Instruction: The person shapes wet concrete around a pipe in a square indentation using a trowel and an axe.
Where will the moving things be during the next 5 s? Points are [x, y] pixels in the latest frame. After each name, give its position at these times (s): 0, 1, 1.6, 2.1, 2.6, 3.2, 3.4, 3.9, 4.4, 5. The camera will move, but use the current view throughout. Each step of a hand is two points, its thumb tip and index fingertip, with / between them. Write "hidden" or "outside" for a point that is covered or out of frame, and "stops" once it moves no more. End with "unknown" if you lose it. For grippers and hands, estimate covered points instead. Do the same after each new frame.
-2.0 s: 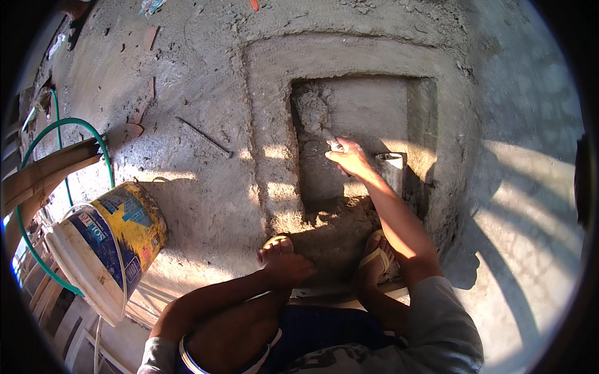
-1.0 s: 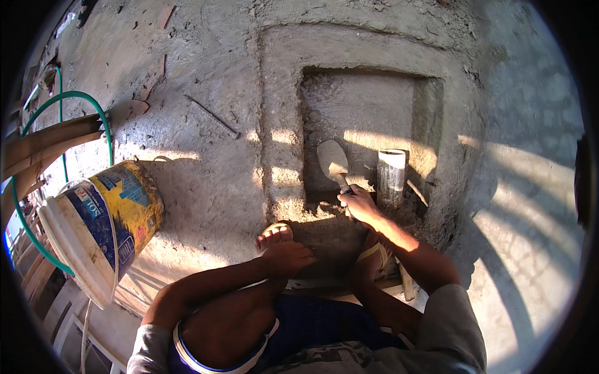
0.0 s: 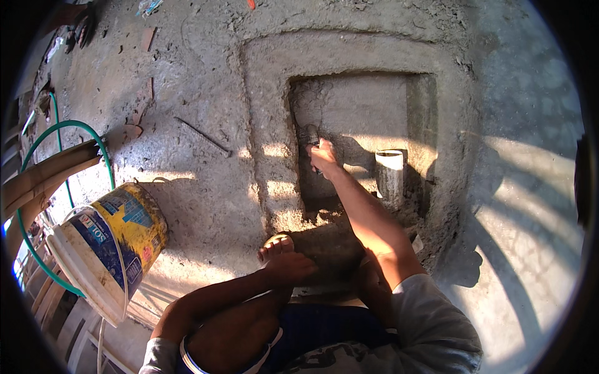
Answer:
steel trowel with dark handle: [312, 132] [375, 66] [352, 121] [309, 115] [315, 112] [384, 81] [340, 130] [312, 118] [311, 125] [326, 140]
right hand: [305, 148]/[308, 146] [367, 119]/[358, 113] [337, 137]/[345, 139] [304, 142]/[314, 132] [320, 141]/[320, 131] [386, 133]/[376, 124] [349, 156]/[350, 153] [320, 141]/[327, 132] [325, 152]/[330, 143] [329, 162]/[327, 155]

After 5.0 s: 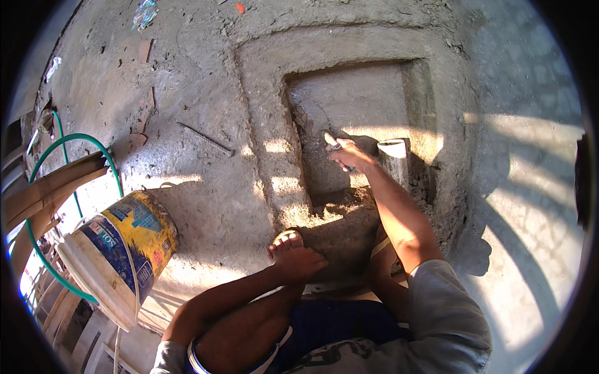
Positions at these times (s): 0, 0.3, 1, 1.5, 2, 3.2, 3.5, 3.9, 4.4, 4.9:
steel trowel with dark handle: [326, 136] [350, 113] [368, 197] [385, 180] [422, 190] hidden hidden hidden hidden outside
small axe with wooden handle: [421, 257] [421, 257] [421, 257] [421, 257] [421, 257] [416, 247] [416, 247] [418, 246] [427, 243] [394, 223]
thin metal chisel: [205, 137] [205, 137] [205, 137] [205, 137] [205, 137] [206, 190] [226, 191] [253, 185] [243, 165] [257, 162]
left hand: [312, 269]/[324, 263] [314, 268]/[323, 263] [307, 244]/[308, 236] [214, 153]/[219, 138] [207, 143]/[211, 135] [197, 179]/[193, 169] [222, 180]/[217, 167] [251, 175]/[247, 168] [255, 161]/[252, 156] [268, 163]/[258, 159]
right hand: [330, 156]/[328, 150] [370, 143]/[369, 132] [379, 241]/[380, 231] [397, 211]/[394, 208] [436, 216]/[437, 211] [412, 268]/[420, 257] [410, 269]/[416, 259] [412, 268]/[414, 261] [421, 267]/[423, 260] [406, 247]/[420, 232]

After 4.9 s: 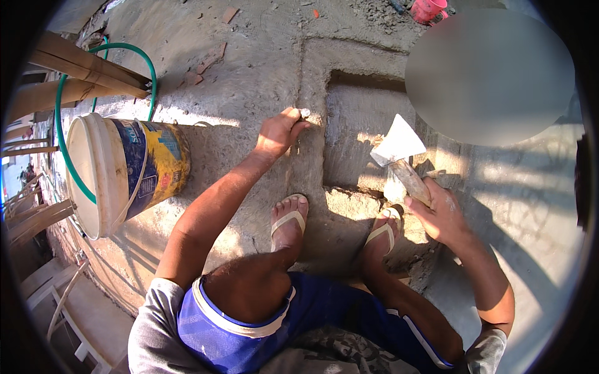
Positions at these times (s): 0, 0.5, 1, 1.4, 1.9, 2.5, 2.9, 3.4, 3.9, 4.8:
small axe with wooden handle: [404, 168] [329, 114] [326, 136] [436, 99] [514, 55] [534, 106] [357, 20] [318, 115] [361, 90] [337, 108]
thin metal chisel: [302, 116] [308, 123] [302, 123] [303, 121] [298, 124] [301, 122] [300, 123] [302, 119] [298, 93] [321, 99]
left hand: [306, 124]/[299, 120] [312, 130]/[305, 126] [312, 127]/[307, 122] [308, 127]/[304, 125] [306, 130]/[301, 128] [310, 129]/[304, 127] [308, 126]/[304, 124] [308, 127]/[306, 121] [312, 96]/[307, 93] [331, 104]/[326, 99]
right hand: [410, 201]/[421, 197] [347, 150]/[358, 149] [349, 158]/[358, 142] [384, 114]/[396, 94] [431, 69]/[431, 41] [452, 96]/[442, 60] [377, 90]/[379, 80] [339, 148]/[351, 143] [365, 121]/[368, 126] [360, 134]/[374, 124]

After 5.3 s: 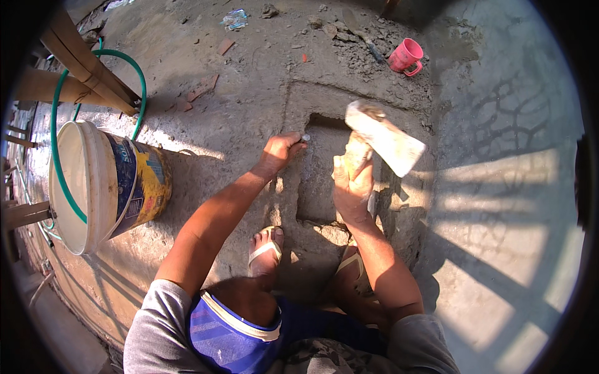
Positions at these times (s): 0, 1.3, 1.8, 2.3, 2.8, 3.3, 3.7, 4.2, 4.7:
small axe with wooden handle: [367, 145] [419, 129] [324, 143] [320, 142] [317, 140] [323, 131] [318, 150] [313, 151] [329, 173]
thin metal chisel: [303, 139] [296, 137] [299, 139] [296, 139] [295, 140] [293, 141] stops
right hand: [338, 163]/[349, 153] [367, 151]/[371, 147] [333, 162]/[342, 157] [324, 169]/[336, 172] [323, 171]/[336, 173] [329, 162]/[340, 167] [325, 173]/[337, 173] [319, 176]/[332, 175] [320, 183]/[318, 190]

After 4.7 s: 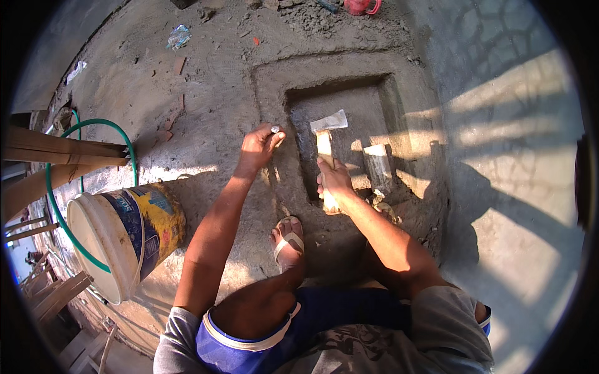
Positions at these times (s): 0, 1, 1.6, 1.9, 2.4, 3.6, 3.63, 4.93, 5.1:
small axe with wooden handle: [325, 145] [325, 146] [323, 141] [319, 135] [300, 93] outside outside [285, 103] [289, 45]
thin metal chisel: [274, 131] [257, 107] [250, 119] [254, 118] [274, 110] stops
left hand: [281, 133]/[280, 130] [254, 103]/[259, 104] [256, 119]/[260, 121] [262, 117]/[265, 116] [281, 116]/[280, 112] stops
right hand: [319, 158]/[321, 166] [319, 160]/[321, 168] [317, 159]/[320, 164] [313, 158]/[330, 155] [314, 128]/[325, 124] [313, 68]/[320, 57] [325, 51]/[328, 35] [309, 130]/[317, 123] [300, 98]/[310, 94]

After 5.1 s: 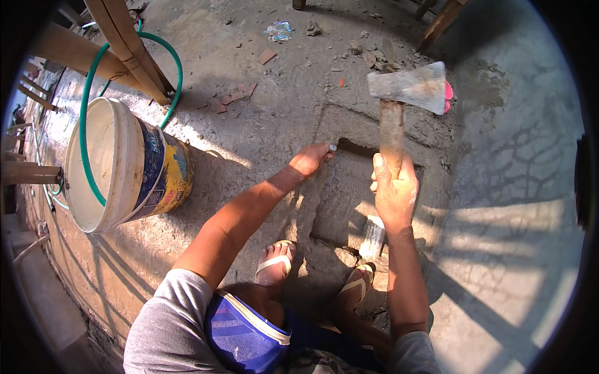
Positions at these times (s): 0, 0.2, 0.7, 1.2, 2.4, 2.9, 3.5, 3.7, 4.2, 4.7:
small axe with wooden handle: [393, 117] [408, 170] [462, 137] [390, 154] [492, 199] [486, 176] [489, 206] [345, 179] [346, 181] [379, 184]
thin metal chisel: [330, 149] [337, 149] [317, 140] [308, 153] [322, 164] [324, 169] [324, 169] [324, 170] [324, 170] [329, 167]
left hand: [332, 157]/[330, 154] [339, 155]/[336, 153] [324, 148]/[323, 147] [313, 155]/[313, 155] [323, 172]/[322, 168] [325, 176]/[325, 171] [325, 175]/[323, 172] [328, 175]/[329, 173] stops
right hand: [380, 160]/[383, 159] [377, 180]/[385, 173] [416, 161]/[418, 156] [374, 184]/[373, 187] [427, 192]/[435, 174] [428, 179]/[439, 165] [440, 199]/[444, 178] [350, 209]/[358, 208] [350, 210]/[358, 207] [362, 200]/[369, 192]

